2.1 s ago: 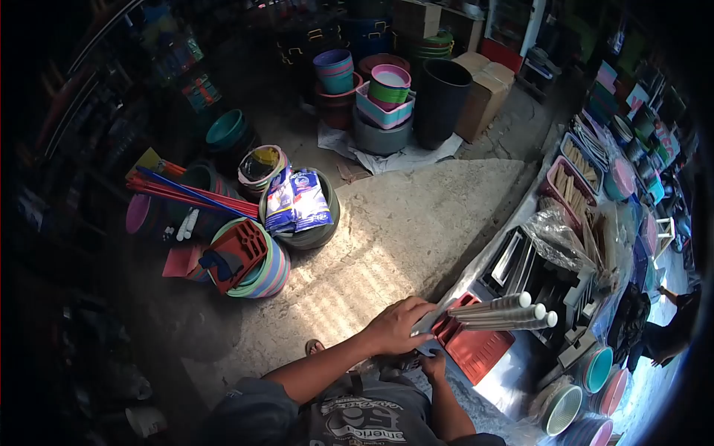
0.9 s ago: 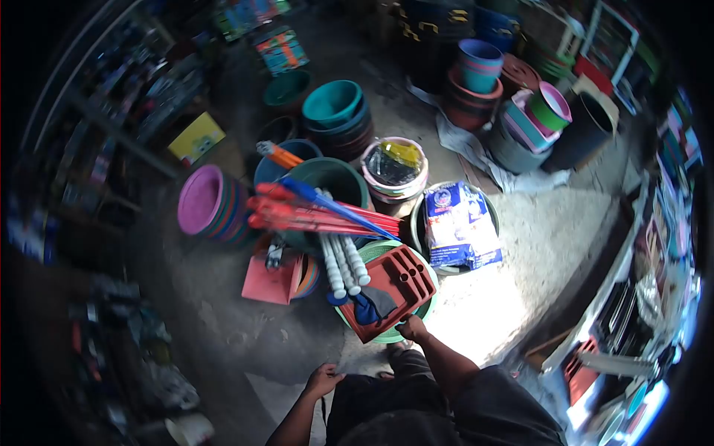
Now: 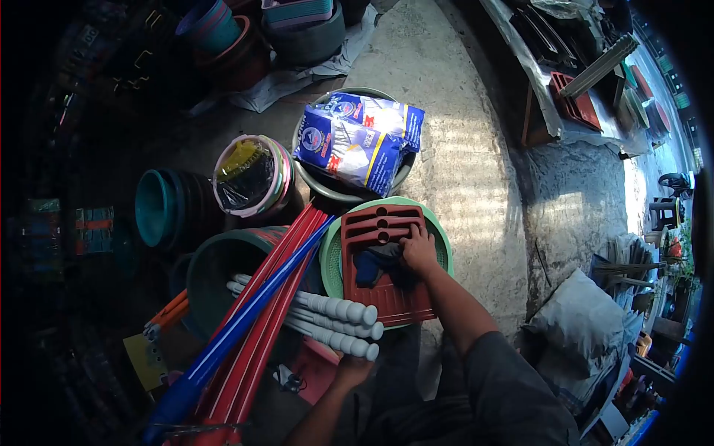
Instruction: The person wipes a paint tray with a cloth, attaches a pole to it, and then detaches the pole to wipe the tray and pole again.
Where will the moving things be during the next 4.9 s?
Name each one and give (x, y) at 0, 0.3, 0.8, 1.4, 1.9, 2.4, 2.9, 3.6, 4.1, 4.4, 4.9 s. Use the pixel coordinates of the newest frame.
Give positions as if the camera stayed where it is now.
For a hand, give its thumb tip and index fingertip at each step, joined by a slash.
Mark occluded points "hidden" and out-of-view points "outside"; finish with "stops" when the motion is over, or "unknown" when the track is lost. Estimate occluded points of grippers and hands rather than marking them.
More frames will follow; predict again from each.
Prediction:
red plastic paint tray: (386, 277) (386, 294) outside outside outside outside outside outside outside outside outside
dark gray and blue cloth: (382, 264) (387, 280) (466, 443) outside outside outside outside outside outside outside outside
left hand: (375, 359)/(365, 349) (359, 372)/(352, 362) outside outside outside outside outside outside outside outside outside
right hand: (404, 248)/(401, 245) (408, 257)/(405, 252) outside/(470, 441) outside outside outside outside outside outside outside outside

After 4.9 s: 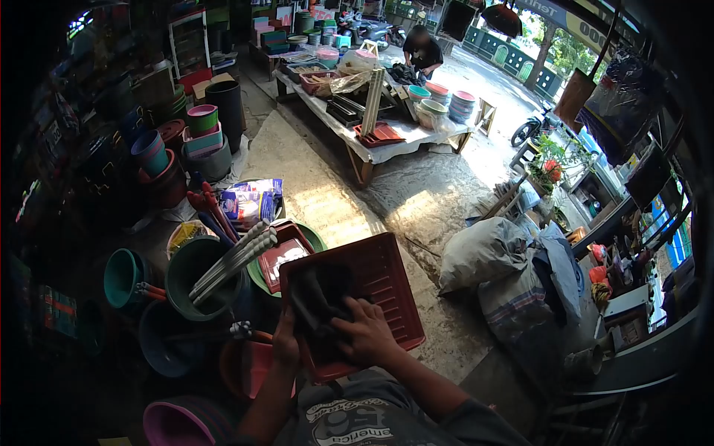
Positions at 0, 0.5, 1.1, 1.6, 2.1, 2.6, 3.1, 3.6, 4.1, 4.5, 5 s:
red plastic paint tray: (355, 303) (344, 317) (359, 330) (358, 328) (357, 322) (345, 306) (326, 284) (344, 278) (363, 295) (367, 287) (359, 287)
dark gray and blue cloth: (322, 297) (343, 296) (352, 296) (367, 273) (438, 281) (412, 291) (439, 319) (393, 291) (416, 307) (404, 333) (400, 330)
left hand: (285, 309)/(301, 297) (287, 324)/(299, 310) (316, 340)/(311, 310) (317, 338)/(313, 308) (292, 336)/(299, 318) (290, 306)/(286, 298) (303, 317)/(307, 318) (334, 325)/(332, 314) (359, 367)/(341, 343) (370, 371)/(344, 330) (353, 359)/(360, 349)
right hand: (341, 334)/(339, 316) (351, 320)/(360, 312) (361, 308)/(357, 289) (365, 285)/(372, 272) (442, 270)/(438, 271) (403, 317)/(415, 290) (441, 334)/(442, 308) (336, 340)/(367, 296) (402, 294)/(412, 283) (404, 305)/(412, 301) (399, 303)/(408, 299)

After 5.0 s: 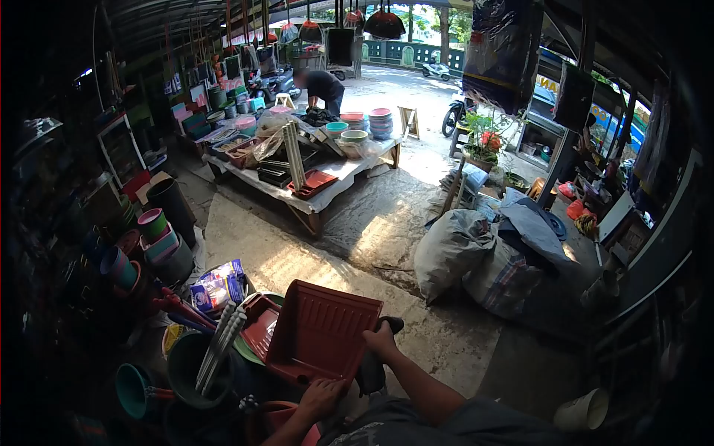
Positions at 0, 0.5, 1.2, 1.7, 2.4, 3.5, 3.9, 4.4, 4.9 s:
red plastic paint tray: (322, 333) (337, 363) (332, 366) (327, 351) (309, 348) (297, 336) (308, 327) (324, 336) (322, 346)
dark gray and blue cloth: (377, 357) (365, 316) (340, 323) (313, 360) (335, 372) (337, 336) (342, 336) (298, 336) (395, 311)
left hand: (343, 397)/(346, 386) (300, 361)/(313, 367) (285, 374)/(302, 376) (287, 355)/(310, 353) (271, 352)/(293, 340) (266, 361)/(284, 346) (263, 372)/(279, 357) (287, 378)/(297, 366) (290, 396)/(290, 374)
right hand: (364, 334)/(374, 327) (348, 342)/(356, 336) (335, 356)/(330, 345) (318, 382)/(311, 370) (339, 389)/(337, 380) (337, 363)/(328, 354) (335, 366)/(332, 359) (312, 372)/(308, 348) (401, 302)/(411, 298)

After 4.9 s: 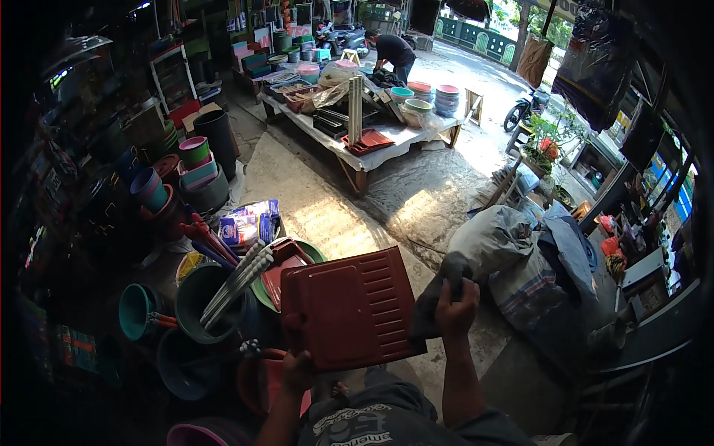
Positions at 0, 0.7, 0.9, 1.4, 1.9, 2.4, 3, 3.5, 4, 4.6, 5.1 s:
red plastic paint tray: (351, 310) (365, 313) (359, 333) (343, 329) (295, 325) (280, 322) (283, 298) (289, 297) (238, 316) (236, 349) (224, 365)
dark gray and blue cloth: (441, 292) (334, 317) (406, 273) (365, 281) (376, 329) (321, 296) (294, 284) stops
left hand: (303, 355)/(309, 331) (316, 363)/(322, 335) (314, 381)/(319, 348) (309, 377)/(312, 348) (265, 372)/(259, 342) (290, 350)/(286, 344) (301, 309)/(294, 316) (291, 309)/(276, 307) (238, 331)/(236, 337) (240, 369)/(239, 373) (213, 387)/(214, 381)
right hand: (446, 284)/(456, 283) (342, 356)/(344, 335) (396, 297)/(405, 284) (345, 308)/(350, 293) (368, 305)/(367, 305) (318, 276)/(321, 278) (298, 274)/(300, 275) (305, 275)/(305, 284) (270, 298)/(266, 299) (264, 264)/(258, 262) (271, 189)/(265, 182)

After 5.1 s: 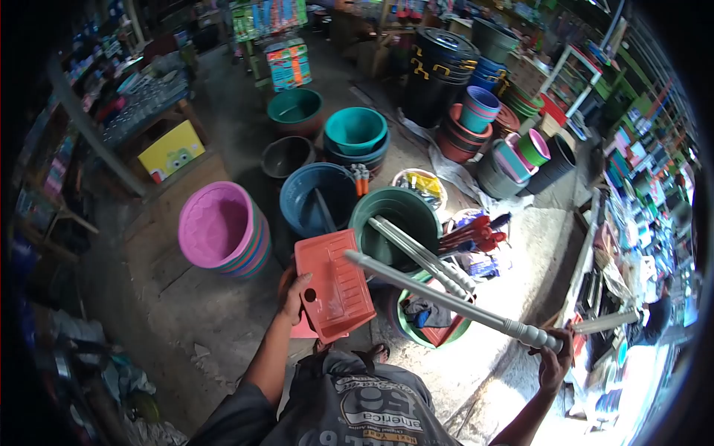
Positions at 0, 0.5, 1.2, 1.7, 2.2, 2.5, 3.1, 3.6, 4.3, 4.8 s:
red plastic paint tray: (334, 284) (336, 272) (390, 308) (392, 322) (389, 338) (423, 382) (436, 415) (482, 406) (541, 394) (573, 371)
gray pole with ribbed grip: (452, 303) (418, 339) (511, 374) (504, 393) (513, 377) (566, 334) (558, 416) outside (609, 407) (622, 385)
left hand: (303, 276)/(310, 269) (309, 255)/(315, 254) (373, 287)/(383, 289) (381, 299)/(390, 302) (384, 314)/(384, 313) (439, 345)/(444, 357) (480, 392)/(477, 398) (514, 403)/(507, 401) (572, 374)/(567, 378) (603, 353)/(592, 354)
right hand: (546, 347)/(552, 331) (528, 402)/(538, 385) (384, 332)/(396, 315) (378, 345)/(387, 328) (387, 347)/(404, 338) (453, 355)/(458, 355) (510, 407)/(502, 411) (543, 436)/(542, 435) (592, 382)/(594, 383) (611, 367)/(612, 366)

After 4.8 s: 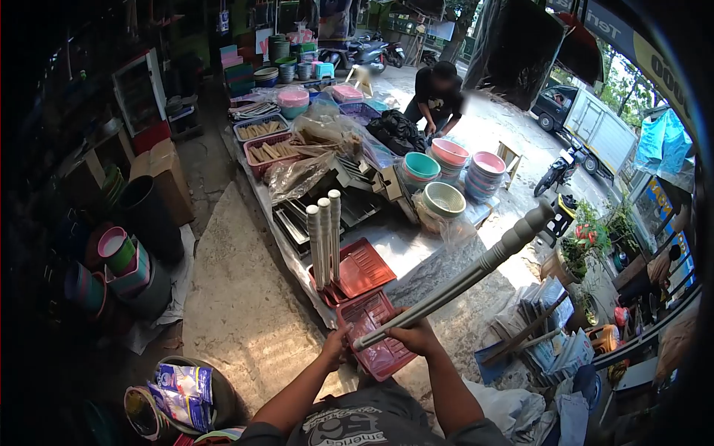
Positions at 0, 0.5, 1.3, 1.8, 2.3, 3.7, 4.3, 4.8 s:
red plastic paint tray: (377, 334) (380, 264) (357, 270) (367, 268) (357, 268) stops
gray pole with ribbed grip: (455, 287) (394, 233) (365, 240) (358, 237) (348, 236) stops
left hand: (350, 325)/(349, 331) (381, 199)/(377, 175) (353, 202)/(355, 180) (350, 206)/(346, 183) (335, 388)/(314, 386) outside outside outside
right hand: (385, 333)/(386, 323) (382, 252)/(375, 246) (356, 267)/(354, 259) (362, 283)/(360, 278) (342, 343)/(338, 335) outside outside unknown

